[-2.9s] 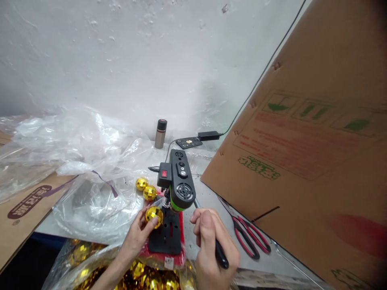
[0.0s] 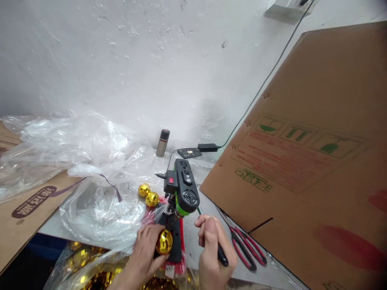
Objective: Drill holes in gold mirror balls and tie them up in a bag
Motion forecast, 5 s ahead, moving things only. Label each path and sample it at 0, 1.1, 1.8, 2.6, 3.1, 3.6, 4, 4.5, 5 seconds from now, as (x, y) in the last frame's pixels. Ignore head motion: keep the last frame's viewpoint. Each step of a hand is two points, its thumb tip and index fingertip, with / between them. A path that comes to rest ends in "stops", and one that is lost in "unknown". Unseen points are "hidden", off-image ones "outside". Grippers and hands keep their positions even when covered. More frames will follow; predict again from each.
gold mirror ball: (152, 199) (150, 197) (158, 202) (164, 225) (166, 229) (169, 227) stops
black drill press lever: (214, 240) (208, 249) (209, 247) (216, 242) (214, 245) (213, 246) (205, 248) stops
left hand: (160, 254)/(164, 230) (154, 196)/(148, 194) (164, 199)/(158, 198) (166, 230)/(161, 215) (168, 236)/(164, 221) (172, 235)/(168, 219) stops
right hand: (207, 225)/(197, 237) (202, 235)/(194, 248) (205, 233)/(196, 246) (207, 226)/(200, 236) (206, 230)/(199, 237) (206, 231)/(197, 240) (201, 238)/(191, 247) stops

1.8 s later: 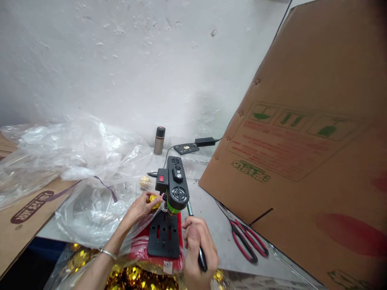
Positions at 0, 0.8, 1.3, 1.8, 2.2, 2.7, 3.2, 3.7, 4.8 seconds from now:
gold mirror ball: (154, 201) (161, 222) (163, 227) (166, 224) (167, 225) (167, 226) (167, 226) (167, 226) (148, 258)
left hand: (159, 197)/(155, 196) (162, 228)/(158, 213) (165, 233)/(161, 219) (169, 232)/(165, 216) (168, 235)/(165, 216) (169, 235)/(166, 216) (169, 235)/(166, 217) (168, 234)/(165, 216) (152, 265)/(151, 241)
right hand: (194, 228)/(185, 242) (194, 221)/(187, 231) (194, 225)/(186, 232) (194, 226)/(185, 235) (191, 233)/(181, 243) (190, 236)/(180, 243) (191, 234)/(180, 244) (191, 235)/(180, 246) (194, 220)/(185, 233)

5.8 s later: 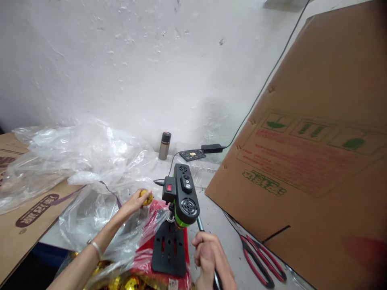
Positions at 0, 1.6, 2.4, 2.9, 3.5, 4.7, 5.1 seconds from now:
gold mirror ball: (146, 197) (172, 240) (172, 239) (172, 240) (172, 239) hidden hidden
black drill press lever: (210, 262) (214, 265) hidden hidden (202, 257) (214, 255) (214, 255)
clear bag of gold mirror balls: (130, 282) (130, 282) (130, 282) (130, 282) (130, 282) (130, 282) outside
left hand: (148, 191)/(148, 195) (174, 251)/(173, 231) stops

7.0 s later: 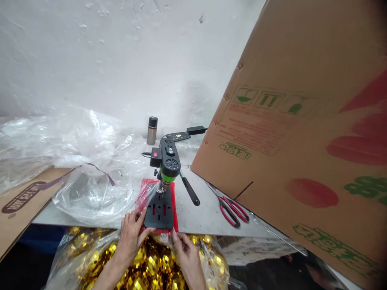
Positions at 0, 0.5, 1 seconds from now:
left hand: (150, 226)/(148, 207) (151, 227)/(148, 207) (147, 233)/(148, 218)

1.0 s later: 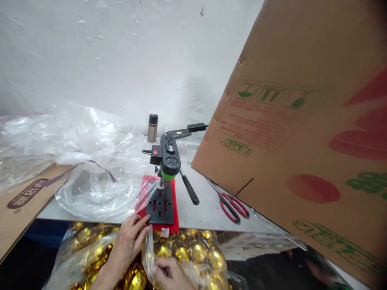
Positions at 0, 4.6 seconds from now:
clear bag of gold mirror balls: (150, 261) (139, 272)
left hand: (148, 228)/(149, 214) outside
right hand: (152, 270)/(151, 284) outside

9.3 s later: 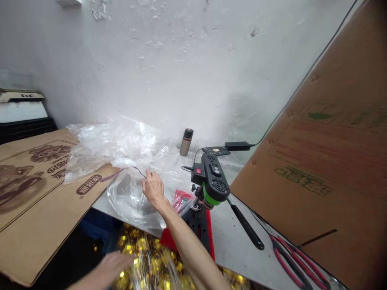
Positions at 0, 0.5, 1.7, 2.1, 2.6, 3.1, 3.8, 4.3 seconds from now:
purple ribbon: (134, 168) (147, 164) (142, 185) (145, 178) (142, 180) (138, 182) (141, 183) (141, 180)
empty clear plastic bag: (136, 198) (139, 196) (146, 200) stops
left hand: outside/(136, 263) (130, 170)/(129, 166) (143, 189)/(141, 188) (136, 189)/(141, 181) (139, 187)/(139, 181) (137, 185)/(139, 179) (134, 188)/(139, 181) (136, 183)/(139, 180)
right hand: (143, 181)/(144, 173) (152, 164)/(146, 167) (135, 180)/(131, 188) (139, 142)/(138, 152) (144, 186)/(141, 183) (142, 178)/(137, 177) (147, 183)/(139, 183) (145, 182)/(142, 181)

